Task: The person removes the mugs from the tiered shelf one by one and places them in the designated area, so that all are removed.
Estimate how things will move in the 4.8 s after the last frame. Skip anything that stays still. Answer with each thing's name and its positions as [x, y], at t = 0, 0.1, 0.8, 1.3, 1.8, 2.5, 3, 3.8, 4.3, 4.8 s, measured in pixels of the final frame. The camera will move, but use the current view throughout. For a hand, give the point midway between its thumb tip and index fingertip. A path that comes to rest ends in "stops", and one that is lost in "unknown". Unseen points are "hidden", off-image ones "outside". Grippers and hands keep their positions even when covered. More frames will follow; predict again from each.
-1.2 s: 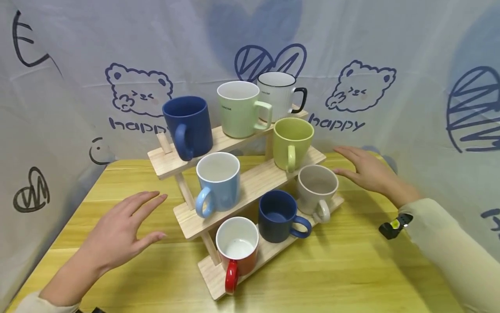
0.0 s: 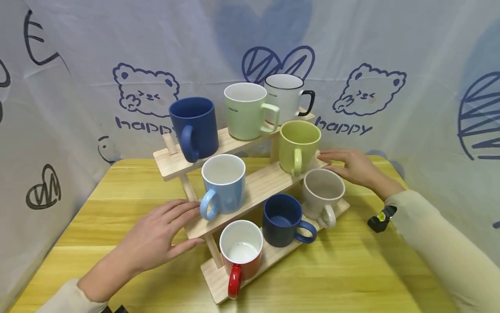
wooden three-tier shelf: [256, 189] [256, 189] [256, 188] [252, 186] [241, 179] [233, 171] [230, 167] [226, 164] stops
white mug with black rim and handle: [284, 96] [284, 96] [284, 97] [281, 97] [277, 97] [275, 95] stops
pale green ribbed mug: [246, 111] [246, 111] [246, 112] [241, 110] [235, 106] [232, 101] [231, 98] stops
left hand: [204, 221] [204, 220] [203, 220] [191, 214] [178, 203] [169, 185] [169, 175] [169, 166] stops
right hand: [317, 162] [316, 162] [314, 163] [310, 164] [301, 167] [292, 168] [288, 168] [283, 167] stops

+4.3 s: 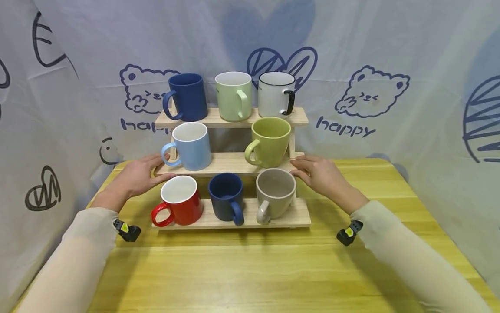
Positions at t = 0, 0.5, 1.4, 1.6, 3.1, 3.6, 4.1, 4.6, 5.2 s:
white mug with black rim and handle: [276, 94] [276, 94] [275, 94] [275, 94] [277, 95] [277, 95] [289, 88] [308, 89] [326, 99]
right hand: [286, 167] [288, 166] [297, 123] [295, 113] [288, 100] [292, 97] [305, 87] [324, 90] [343, 100]

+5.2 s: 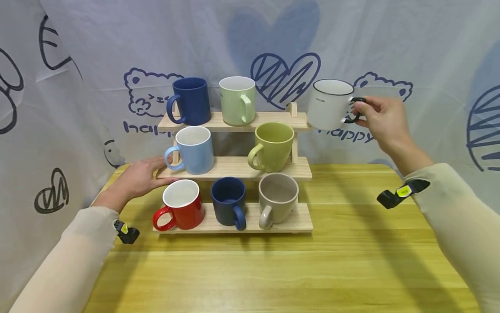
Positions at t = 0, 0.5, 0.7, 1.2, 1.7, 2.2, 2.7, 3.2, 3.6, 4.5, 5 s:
white mug with black rim and handle: [330, 104] [338, 118] [339, 126] [331, 144] [328, 158] [325, 167] [320, 175] stops
right hand: [347, 105] [355, 122] [355, 129] [347, 146] [343, 161] [338, 170] [335, 177] [331, 179] [332, 178] [330, 156] [316, 137]

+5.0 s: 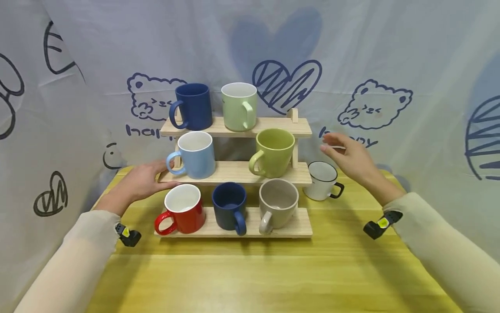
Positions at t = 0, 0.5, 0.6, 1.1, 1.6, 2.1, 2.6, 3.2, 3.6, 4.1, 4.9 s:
pale green ribbed mug: [240, 107] [240, 107] [240, 107] [240, 107] [240, 107] [240, 107] [239, 108] [245, 107] [249, 108] [259, 107] [291, 101]
right hand: [317, 143] [307, 132] [304, 129] [286, 120] [267, 119] [250, 116] [247, 115] [259, 112] [265, 109] [275, 108] [308, 103]

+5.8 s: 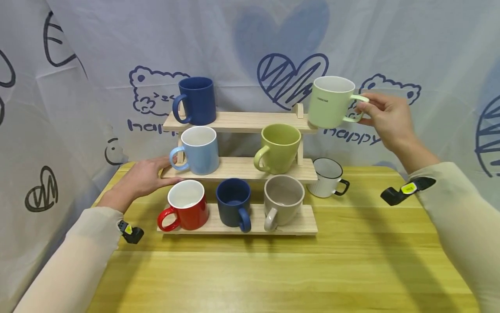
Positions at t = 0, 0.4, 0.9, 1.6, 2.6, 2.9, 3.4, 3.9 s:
pale green ribbed mug: [331, 103] [347, 110] [362, 125] [372, 144] [365, 167] [363, 170] [361, 178] [356, 181]
right hand: [349, 105] [364, 114] [379, 130] [385, 150] [383, 168] [379, 173] [375, 180] [369, 184]

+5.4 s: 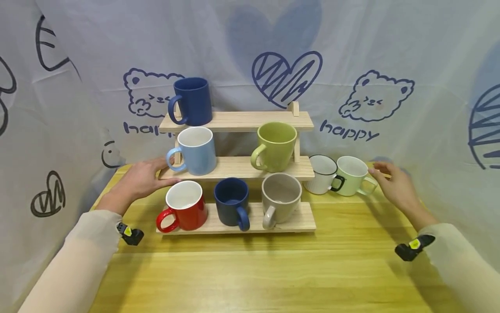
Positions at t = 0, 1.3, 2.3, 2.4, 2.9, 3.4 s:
right hand: [364, 166] [302, 133] [240, 119] [236, 118] [212, 114] [188, 112]

